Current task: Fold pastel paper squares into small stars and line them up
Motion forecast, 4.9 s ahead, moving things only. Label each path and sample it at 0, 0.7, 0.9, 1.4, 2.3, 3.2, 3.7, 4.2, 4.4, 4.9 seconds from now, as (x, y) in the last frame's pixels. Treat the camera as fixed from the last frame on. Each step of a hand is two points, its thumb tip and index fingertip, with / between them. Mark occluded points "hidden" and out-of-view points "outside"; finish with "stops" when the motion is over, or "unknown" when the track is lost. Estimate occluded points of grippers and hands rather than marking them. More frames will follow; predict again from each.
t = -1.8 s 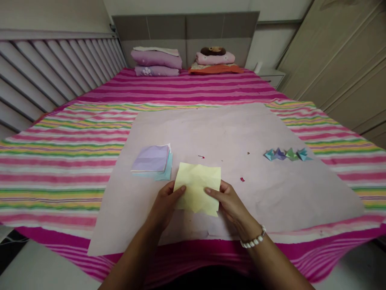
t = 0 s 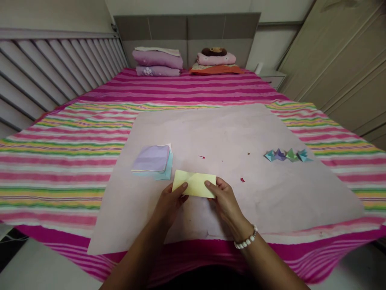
yellow origami paper: (194, 184) (186, 185) (186, 185) (186, 186) (185, 185) (187, 181) (192, 186) (194, 186) stops
left hand: (188, 182)/(188, 180) (191, 183)/(190, 180) (189, 182)/(191, 182) (193, 187)/(193, 183) (189, 182)/(191, 181) (194, 189)/(196, 184) (199, 193)/(199, 194) (188, 185)/(187, 173) (188, 185)/(190, 176) (190, 187)/(191, 178)
right hand: (206, 181)/(204, 179) (202, 187)/(201, 184) (201, 187)/(202, 182) (202, 196)/(198, 182) (201, 203)/(197, 194) (203, 187)/(209, 191) (200, 190)/(204, 192) (200, 189)/(207, 194) (200, 188)/(207, 192) (198, 190)/(204, 196)

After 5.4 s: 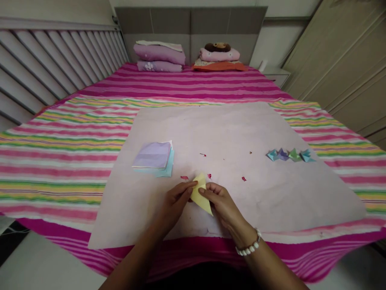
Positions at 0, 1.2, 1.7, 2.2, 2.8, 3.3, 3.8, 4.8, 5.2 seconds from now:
yellow origami paper: (200, 192) (192, 184) (198, 180) (203, 182) (196, 179) (197, 181) (199, 194) (204, 198) (203, 195)
left hand: (193, 189)/(198, 183) (185, 177)/(187, 180) (189, 182)/(191, 185) (194, 187)/(194, 184) (191, 186)/(179, 168) (196, 189)/(196, 181) (194, 193)/(194, 195) (198, 198)/(198, 200) (194, 190)/(202, 188)
right hand: (199, 188)/(202, 194) (196, 194)/(198, 195) (198, 190)/(200, 188) (204, 189)/(206, 178) (205, 187)/(212, 183) (202, 187)/(203, 190) (210, 180)/(207, 183) (201, 193)/(199, 187) (202, 190)/(200, 190)

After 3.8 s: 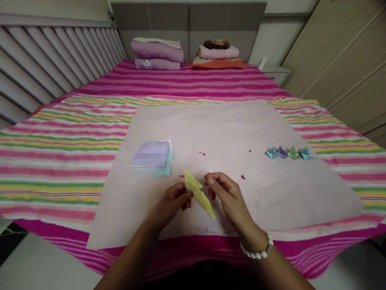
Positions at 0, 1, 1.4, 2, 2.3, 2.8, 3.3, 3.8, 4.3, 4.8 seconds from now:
left hand: (192, 192)/(193, 194) (197, 197)/(197, 199) (193, 189)/(201, 187) (198, 193)/(193, 178) (197, 185)/(197, 181) (196, 190)/(194, 183) (200, 202)/(194, 176) (194, 199)/(200, 197) (192, 202)/(197, 203) (191, 198)/(189, 199)
right hand: (208, 179)/(205, 181) (200, 192)/(198, 186) (201, 189)/(199, 189) (203, 188)/(198, 188) (201, 189)/(197, 188) (203, 185)/(203, 182) (201, 187)/(201, 185) (202, 189)/(198, 187) (209, 192)/(196, 186) (205, 185)/(197, 182)

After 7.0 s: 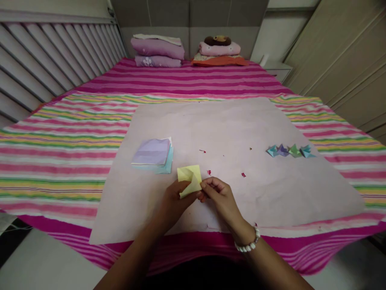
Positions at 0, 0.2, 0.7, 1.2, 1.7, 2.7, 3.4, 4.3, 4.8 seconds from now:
yellow origami paper: (190, 180) (190, 180) (195, 179) (197, 187) stops
left hand: (200, 192)/(197, 194) (198, 191)/(198, 188) (196, 187)/(196, 183) (196, 186)/(189, 174) (194, 189)/(183, 182) (190, 191)/(188, 181) (189, 192)/(191, 180) (189, 195)/(199, 190) (197, 197)/(201, 192)
right hand: (201, 183)/(201, 188) (202, 184)/(199, 187) (200, 188)/(201, 189) (199, 188)/(200, 186) (202, 190)/(202, 177) (205, 193)/(203, 195) (202, 193)/(197, 184) (203, 190)/(200, 187) (205, 191)/(201, 187)

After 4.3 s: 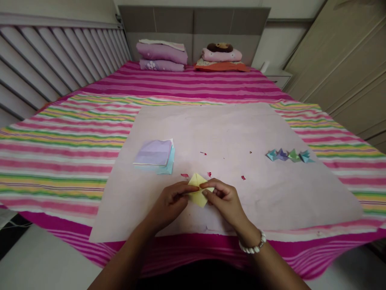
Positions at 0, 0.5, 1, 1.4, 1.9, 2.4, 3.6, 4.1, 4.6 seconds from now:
left hand: (190, 195)/(200, 190) (198, 197)/(202, 193) (199, 192)/(199, 187) (195, 190)/(193, 189) (197, 192)/(198, 185) (198, 190)/(199, 190) (198, 187)/(195, 181) (195, 186)/(198, 188) (196, 186)/(197, 182)

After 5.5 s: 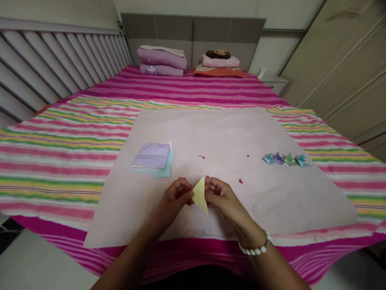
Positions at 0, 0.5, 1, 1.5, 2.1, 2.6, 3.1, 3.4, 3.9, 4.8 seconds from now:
yellow origami paper: (200, 194) (199, 191) (198, 192) (202, 193) (197, 186) (197, 190) (197, 187) (199, 182) stops
left hand: (195, 191)/(191, 191) (195, 189)/(195, 188) (194, 192)/(192, 186) (193, 202)/(205, 194) (197, 193)/(196, 191) (199, 185)/(200, 186) (197, 178)/(196, 185) (197, 183)/(193, 178) (197, 185)/(192, 184) (200, 188)/(195, 185)
right hand: (199, 194)/(200, 188) (199, 190)/(198, 178) (204, 192)/(199, 172) (204, 191)/(204, 170) (202, 194)/(203, 174) (197, 190)/(201, 192) (192, 193)/(196, 198) (196, 190)/(201, 196) (200, 188)/(199, 176) (205, 188)/(201, 184)

